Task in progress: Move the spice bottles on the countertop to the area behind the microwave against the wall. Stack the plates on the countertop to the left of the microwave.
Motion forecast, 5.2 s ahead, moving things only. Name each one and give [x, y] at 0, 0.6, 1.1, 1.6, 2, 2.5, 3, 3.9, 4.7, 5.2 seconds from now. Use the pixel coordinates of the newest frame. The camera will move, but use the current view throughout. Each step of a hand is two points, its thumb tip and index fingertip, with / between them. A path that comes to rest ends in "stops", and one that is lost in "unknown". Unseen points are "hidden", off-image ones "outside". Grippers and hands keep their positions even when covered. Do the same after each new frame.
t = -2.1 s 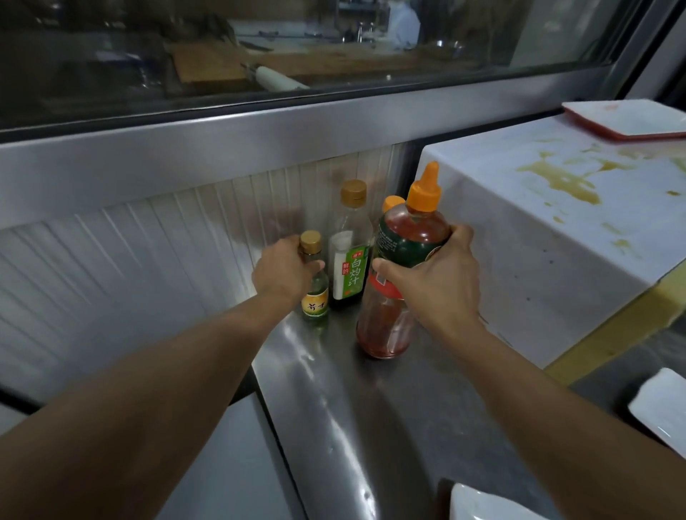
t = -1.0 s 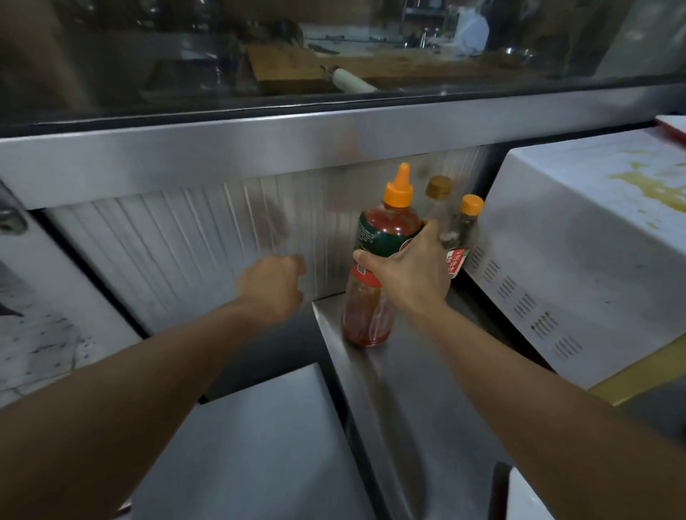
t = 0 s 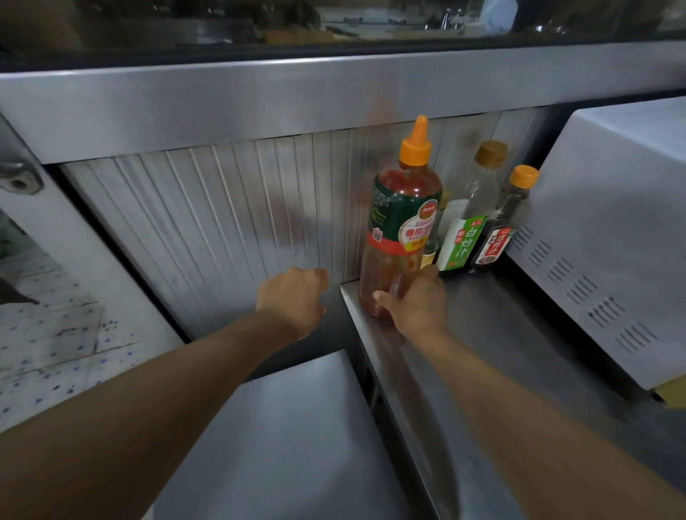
white rectangular plate with red underside: outside outside outside outside [492, 510] [484, 518] [572, 486] outside outside outside
left hand: [321, 301]/[320, 281] [333, 302]/[332, 282] [452, 379]/[449, 340] outside/[554, 481] outside outside outside outside outside outside
right hand: [377, 291]/[420, 269] [384, 316]/[415, 283] [541, 424]/[573, 366] outside outside outside outside outside outside outside

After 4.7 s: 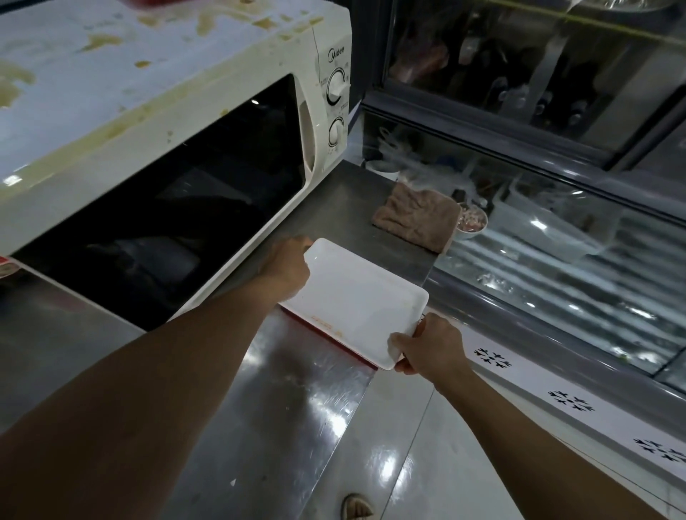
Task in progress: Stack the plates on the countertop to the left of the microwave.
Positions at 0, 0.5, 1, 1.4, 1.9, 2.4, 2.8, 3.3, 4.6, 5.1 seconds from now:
white rectangular plate with red underside: [354, 300] [355, 298] [354, 244] [313, 165] outside outside outside outside outside outside
white rectangular plate with red underside: [345, 324] [351, 317] [354, 267] [313, 199] [227, 36] outside outside outside outside outside
left hand: [297, 260]/[311, 248] [292, 272]/[294, 274] [258, 243]/[261, 249] [176, 176]/[184, 185] [60, 27]/[59, 24] outside outside outside outside unknown
right hand: [394, 345]/[406, 335] [409, 315]/[422, 306] [436, 237]/[439, 235] [440, 143]/[434, 150] outside/[357, 16] outside outside outside outside outside

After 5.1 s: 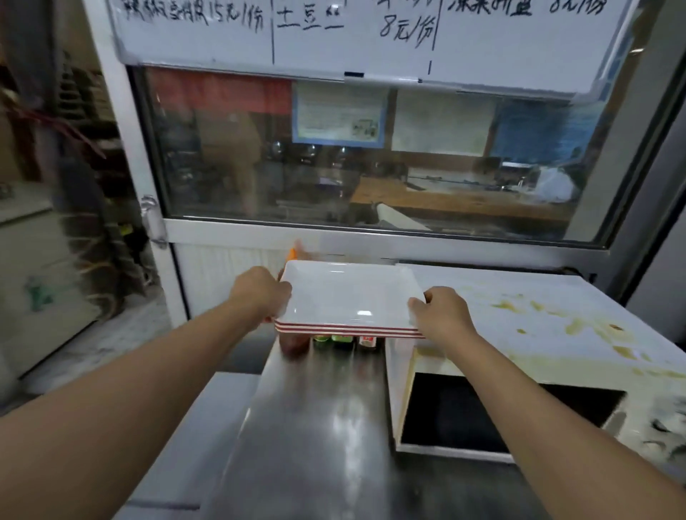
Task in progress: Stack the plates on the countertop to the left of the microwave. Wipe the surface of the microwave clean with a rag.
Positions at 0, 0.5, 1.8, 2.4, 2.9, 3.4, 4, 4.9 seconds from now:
white rectangular plate with red underside: [348, 295] [272, 343] [300, 380] [303, 376] [300, 369] [296, 361] [301, 365] [301, 365]
white rectangular plate with red underside: [348, 308] [273, 357] [300, 391] [303, 386] [300, 378] [298, 369] [299, 379] [299, 379]
white rectangular plate with red underside: [347, 330] [262, 385] [295, 408] [297, 404] [294, 394] [305, 386] [297, 391] [297, 391]
left hand: [276, 291]/[272, 302] [195, 337]/[187, 355] [255, 364]/[252, 375] [259, 359]/[256, 367] [262, 359]/[254, 344] [290, 375]/[290, 349] [407, 463]/[400, 425] outside
right hand: [412, 303]/[423, 315] [322, 343]/[326, 354] [333, 379]/[336, 374] [331, 378]/[338, 374] [313, 387]/[329, 365] [317, 404]/[337, 373] [442, 497]/[469, 447] outside

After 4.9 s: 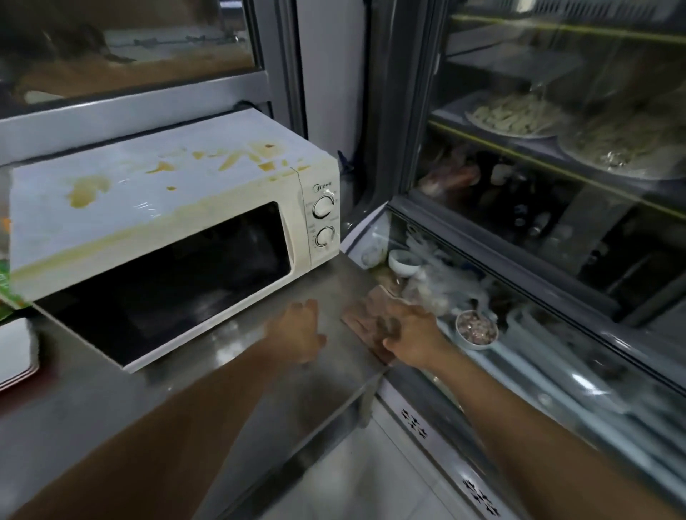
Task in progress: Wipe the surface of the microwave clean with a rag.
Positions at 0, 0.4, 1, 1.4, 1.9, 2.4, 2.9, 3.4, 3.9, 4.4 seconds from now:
brown cleaning rag: [377, 319] [375, 318] [381, 310] [373, 273] [305, 152] [272, 158] [266, 161] [219, 154] [214, 130] [165, 145]
left hand: [325, 334]/[314, 309] [340, 311]/[333, 290] [342, 314]/[326, 294] [332, 293]/[313, 273] [238, 204]/[220, 181] [201, 196]/[184, 185] [176, 193]/[162, 179] [164, 173]/[151, 170] [128, 167]/[110, 165] [97, 172]/[73, 158]
right hand: [384, 334]/[385, 294] [369, 330]/[377, 297] [387, 309]/[376, 297] [382, 267]/[368, 257] [317, 144]/[307, 136] [251, 166]/[237, 145] [246, 164]/[236, 146] [206, 164]/[183, 150] [196, 138]/[181, 126] [140, 147]/[120, 137]

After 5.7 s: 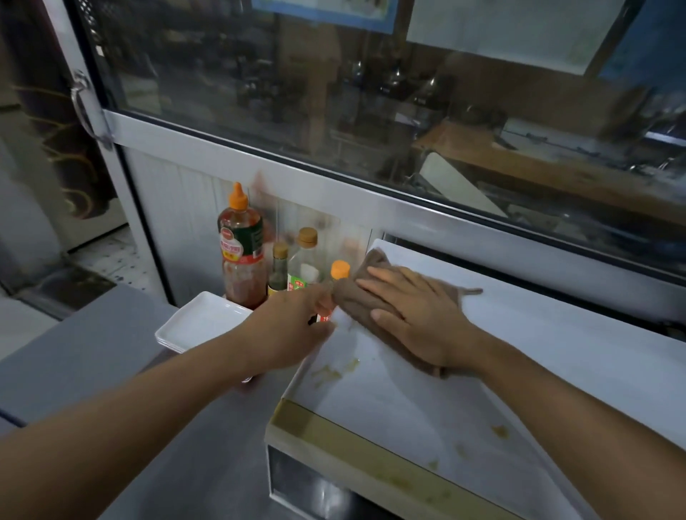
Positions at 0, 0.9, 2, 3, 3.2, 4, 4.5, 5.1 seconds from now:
brown cleaning rag: [391, 306] [343, 412] outside outside outside [645, 434] outside outside
left hand: [332, 317]/[335, 302] [280, 367]/[287, 342] [356, 426]/[384, 400] [608, 488]/[607, 447] [605, 491]/[606, 449] [510, 421]/[511, 391] [607, 462]/[553, 455] [670, 501]/[656, 455]
right hand: [373, 297]/[360, 267] [309, 440]/[290, 373] outside/[635, 497] outside outside [606, 432]/[588, 374] outside outside

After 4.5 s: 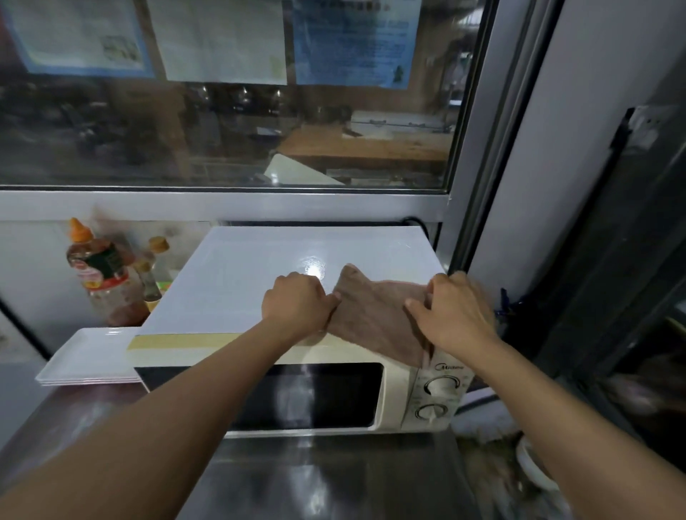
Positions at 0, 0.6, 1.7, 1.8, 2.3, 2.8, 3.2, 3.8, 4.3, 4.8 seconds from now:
brown cleaning rag: [381, 314] [382, 311] [443, 307] [430, 314] [417, 278] [406, 241] [399, 249] [364, 243] [287, 244] [314, 241]
left hand: [335, 289]/[320, 302] [338, 285]/[326, 267] [409, 297]/[405, 281] [386, 283]/[387, 266] [361, 254]/[357, 237] [364, 248]/[359, 236] [317, 246]/[312, 237] [302, 253]/[295, 237] [240, 265]/[236, 247] [204, 276]/[202, 255]
right hand: [407, 293]/[430, 285] [420, 305]/[434, 278] [464, 260]/[473, 256] [442, 276]/[460, 268] [419, 254]/[430, 254] [412, 224]/[413, 226] [397, 230]/[394, 224] [360, 230]/[361, 230] [278, 231]/[273, 230] [309, 231]/[302, 223]

